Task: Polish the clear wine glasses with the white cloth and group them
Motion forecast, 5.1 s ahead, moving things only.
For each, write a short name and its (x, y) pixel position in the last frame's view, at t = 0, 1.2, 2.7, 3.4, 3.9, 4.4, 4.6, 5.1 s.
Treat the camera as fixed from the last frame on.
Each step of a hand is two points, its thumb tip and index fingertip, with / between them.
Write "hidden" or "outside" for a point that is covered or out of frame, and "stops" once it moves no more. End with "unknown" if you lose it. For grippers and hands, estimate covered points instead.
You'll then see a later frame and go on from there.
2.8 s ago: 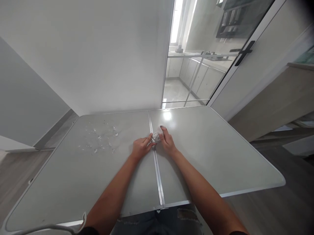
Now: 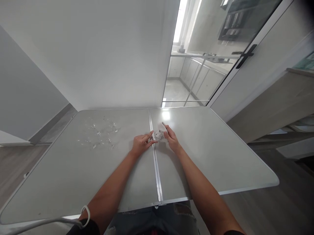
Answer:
white cloth: (160, 134) (160, 130) (147, 131) (157, 132) (154, 134) (152, 145) (151, 141) (152, 142)
clear wine glass: (156, 136) (157, 138) hidden (155, 134) (155, 131) (149, 133) (146, 133) (145, 132)
left hand: (156, 142)/(153, 132) (157, 145)/(153, 143) (148, 138)/(146, 139) (154, 138)/(151, 139) (150, 136)/(152, 138) (145, 133)/(148, 125) (146, 134)/(146, 126) (144, 132)/(144, 125)
right hand: (164, 131)/(160, 125) (168, 128)/(164, 127) (151, 144)/(143, 139) (166, 128)/(156, 128) (152, 138)/(152, 132) (153, 136)/(150, 141) (149, 141)/(150, 140) (150, 139)/(149, 137)

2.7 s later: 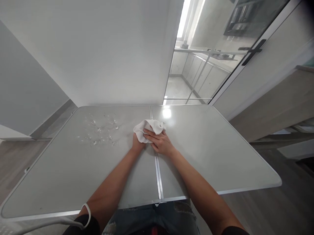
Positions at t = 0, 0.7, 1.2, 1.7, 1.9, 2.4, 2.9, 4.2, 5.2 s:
white cloth: (148, 129) (158, 130) (155, 132) (153, 143) (152, 139) (153, 140) (153, 142) (158, 135) (161, 133)
clear wine glass: hidden (156, 131) (156, 129) (150, 131) (147, 130) stops
left hand: (149, 136)/(147, 137) (155, 136)/(152, 137) (151, 134)/(153, 136) (147, 131)/(150, 122) (148, 132)/(148, 123) (145, 130)/(146, 123) (144, 129)/(146, 123) (151, 135)/(147, 124) (153, 135)/(145, 126)
right hand: (152, 142)/(144, 136) (168, 126)/(157, 126) (153, 135)/(154, 130) (154, 134)/(151, 139) (150, 139)/(152, 138) (151, 137)/(150, 135) (151, 137)/(151, 138) (162, 128)/(160, 130) (156, 132)/(158, 130)

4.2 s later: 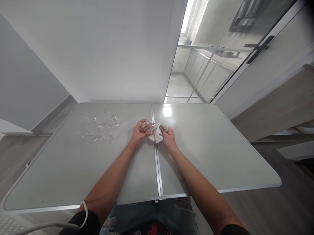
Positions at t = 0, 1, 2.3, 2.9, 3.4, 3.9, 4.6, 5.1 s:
white cloth: (159, 133) (162, 131) (181, 130) (183, 129) (137, 139) (133, 135) (158, 134) (160, 124)
clear wine glass: (149, 127) (147, 127) (182, 121) (180, 122) stops
clear wine glass: (110, 134) (110, 134) (110, 134) (110, 134) (110, 134) (124, 125) (146, 125) (150, 126)
left hand: (151, 133)/(148, 121) (154, 132)/(146, 123) (153, 130)/(152, 126) (154, 131)/(154, 133) unknown
right hand: (163, 125)/(161, 128) (157, 130)/(159, 128) (180, 123)/(180, 127) (182, 126)/(184, 127) (133, 139)/(129, 129) (130, 128)/(131, 128) (168, 124)/(161, 120) (163, 124)/(161, 124)

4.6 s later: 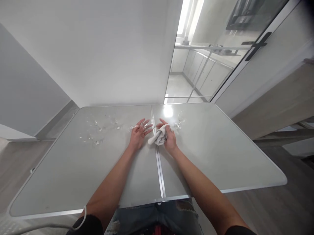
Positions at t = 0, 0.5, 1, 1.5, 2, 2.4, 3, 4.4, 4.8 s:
white cloth: (159, 136) (160, 126) (155, 130) (157, 129) (155, 129) (156, 129) (157, 131) (159, 130) (170, 124)
clear wine glass: (146, 127) (150, 128) (149, 129) (151, 130) (150, 129) (151, 129) (152, 131) (153, 130) (159, 129)
left hand: (142, 126)/(145, 120) (152, 131)/(151, 123) (146, 129)/(150, 129) (150, 132)/(151, 124) (148, 130)/(151, 128) (148, 131)/(151, 125) (151, 133)/(152, 125) (151, 133)/(151, 128) (148, 130)/(152, 125)
right hand: (168, 125)/(161, 122) (163, 126)/(161, 126) (156, 137)/(157, 121) (163, 126)/(160, 119) (161, 131)/(159, 122) (161, 129)/(158, 122) (164, 125)/(159, 123) (162, 127)/(160, 122) (168, 129)/(171, 118)

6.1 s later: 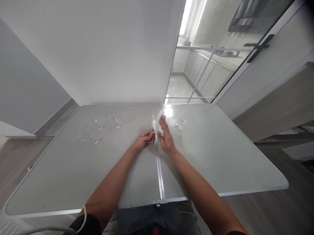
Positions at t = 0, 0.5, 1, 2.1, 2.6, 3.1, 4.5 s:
white cloth: (159, 123) (160, 133) (169, 139) (156, 132) (151, 140) (155, 146) (154, 141)
clear wine glass: (156, 130) (159, 135) (163, 142) (156, 128) (148, 127) stops
left hand: (153, 134)/(151, 139) (158, 141)/(155, 145) (159, 147)/(153, 151) (152, 132)/(148, 133) (145, 129)/(149, 121) (144, 130)/(151, 124) (151, 136)/(147, 122)
right hand: (158, 132)/(157, 120) (157, 136)/(153, 133) (165, 127)/(162, 135) (152, 133)/(154, 131) (151, 136)/(148, 139) (151, 136)/(150, 140) (156, 133)/(156, 131)

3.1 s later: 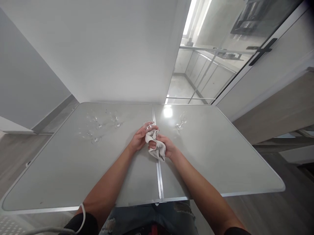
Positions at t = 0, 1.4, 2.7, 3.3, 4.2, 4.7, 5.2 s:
white cloth: (156, 146) (155, 140) (160, 134) (200, 132) (201, 143) (170, 133) (161, 130)
clear wine glass: (150, 129) (149, 129) (155, 127) (203, 121) (196, 124) stops
left hand: (146, 129)/(153, 123) (153, 135)/(149, 121) (153, 136)/(149, 118) (148, 127)/(151, 128) (133, 124)/(135, 128) (124, 121)/(107, 121) (120, 120)/(110, 118)
right hand: (153, 136)/(152, 139) (157, 133)/(157, 131) (160, 135)/(159, 135) (198, 124)/(198, 125) (195, 132)/(199, 135) (172, 126)/(169, 130) (165, 130)/(165, 124)

